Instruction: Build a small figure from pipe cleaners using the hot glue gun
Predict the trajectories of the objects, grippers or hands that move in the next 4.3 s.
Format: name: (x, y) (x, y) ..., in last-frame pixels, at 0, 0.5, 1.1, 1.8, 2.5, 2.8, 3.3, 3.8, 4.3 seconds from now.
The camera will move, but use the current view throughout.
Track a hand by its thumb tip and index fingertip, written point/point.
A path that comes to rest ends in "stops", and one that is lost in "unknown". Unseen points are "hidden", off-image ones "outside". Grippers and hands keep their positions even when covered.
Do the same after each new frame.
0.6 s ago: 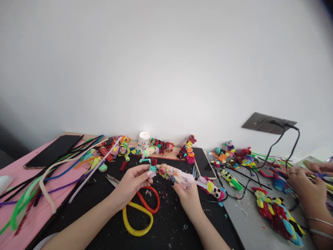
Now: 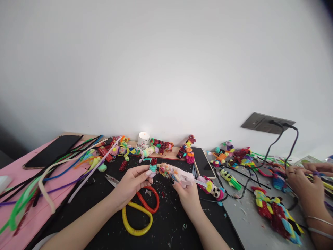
pale pink hot glue gun: (177, 174) (178, 169) (169, 173) stops
teal, red and lilac pipe cleaner figure: (153, 168) (151, 167) (157, 181) (156, 176) (158, 180) (159, 178) (161, 179) (162, 182) (162, 185)
left hand: (153, 171)/(155, 172) (152, 170)/(153, 167) (153, 185)/(157, 185) (158, 179)/(154, 175) (157, 184)/(156, 178) (159, 182)/(157, 178) (160, 184)/(157, 177) (161, 186)/(158, 182) (162, 190)/(157, 188)
right hand: (174, 180)/(170, 172) (178, 176)/(176, 169) (163, 194)/(163, 193) (165, 186)/(162, 192) (162, 187)/(165, 197) (164, 183)/(167, 192) (169, 179)/(171, 186) stops

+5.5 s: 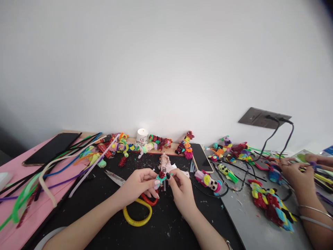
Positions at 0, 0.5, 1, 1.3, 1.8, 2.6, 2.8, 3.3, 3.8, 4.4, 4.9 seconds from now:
pale pink hot glue gun: (167, 167) (167, 167) (167, 167) (167, 167) (168, 169) (174, 169) (173, 169) (173, 169) (173, 168) stops
teal, red and lilac pipe cleaner figure: (160, 181) (160, 181) (159, 177) (157, 175) (151, 169) (148, 165) stops
left hand: (162, 180)/(158, 182) (163, 182)/(158, 183) (159, 178)/(157, 178) (157, 175)/(154, 174) (153, 167)/(152, 170) (151, 164)/(148, 164) stops
right hand: (168, 175)/(168, 182) (169, 176)/(168, 182) (168, 178)/(167, 185) (165, 185)/(162, 190) (177, 179)/(175, 165) (170, 176)/(167, 167) (169, 177)/(166, 168) (169, 176)/(166, 168) (169, 176)/(167, 167) (170, 174)/(167, 165) (171, 173)/(168, 166)

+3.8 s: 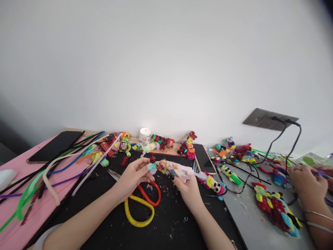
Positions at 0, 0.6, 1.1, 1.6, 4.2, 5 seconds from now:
teal, red and lilac pipe cleaner figure: (152, 166) (153, 165) (153, 166) (152, 166) (152, 166) (159, 175)
left hand: (154, 164)/(150, 162) (154, 164)/(150, 162) (152, 163)/(149, 162) (152, 164)/(149, 163) (150, 164)/(148, 164) (158, 176)/(156, 171)

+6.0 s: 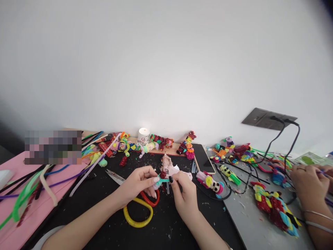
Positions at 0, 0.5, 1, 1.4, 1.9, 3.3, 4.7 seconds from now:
left hand: (161, 178)/(155, 181) (160, 180)/(155, 185) (160, 182)/(156, 188) (161, 179)/(158, 186) (162, 182)/(158, 188) (163, 179)/(159, 186) (163, 181)/(156, 183)

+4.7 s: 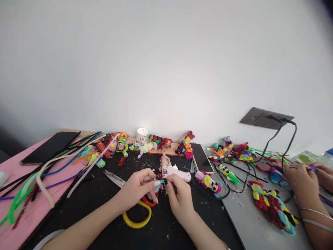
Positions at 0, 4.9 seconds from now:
pale pink hot glue gun: (168, 167) (175, 167)
teal, red and lilac pipe cleaner figure: (158, 183) (147, 170)
left hand: (161, 181)/(155, 183) (147, 166)/(146, 171)
right hand: (168, 181)/(165, 188) (173, 172)/(172, 167)

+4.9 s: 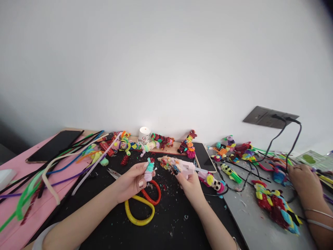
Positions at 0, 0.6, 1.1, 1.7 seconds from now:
pale pink hot glue gun: (178, 166) (171, 168) stops
teal, red and lilac pipe cleaner figure: (150, 169) (156, 174) (162, 184) (163, 191)
left hand: (150, 164)/(149, 169) (159, 172)/(157, 172) (165, 182)/(162, 184) (165, 185)/(163, 192)
right hand: (176, 170)/(174, 166) (176, 176)/(174, 171) (172, 178)/(172, 185) (170, 179)/(170, 185)

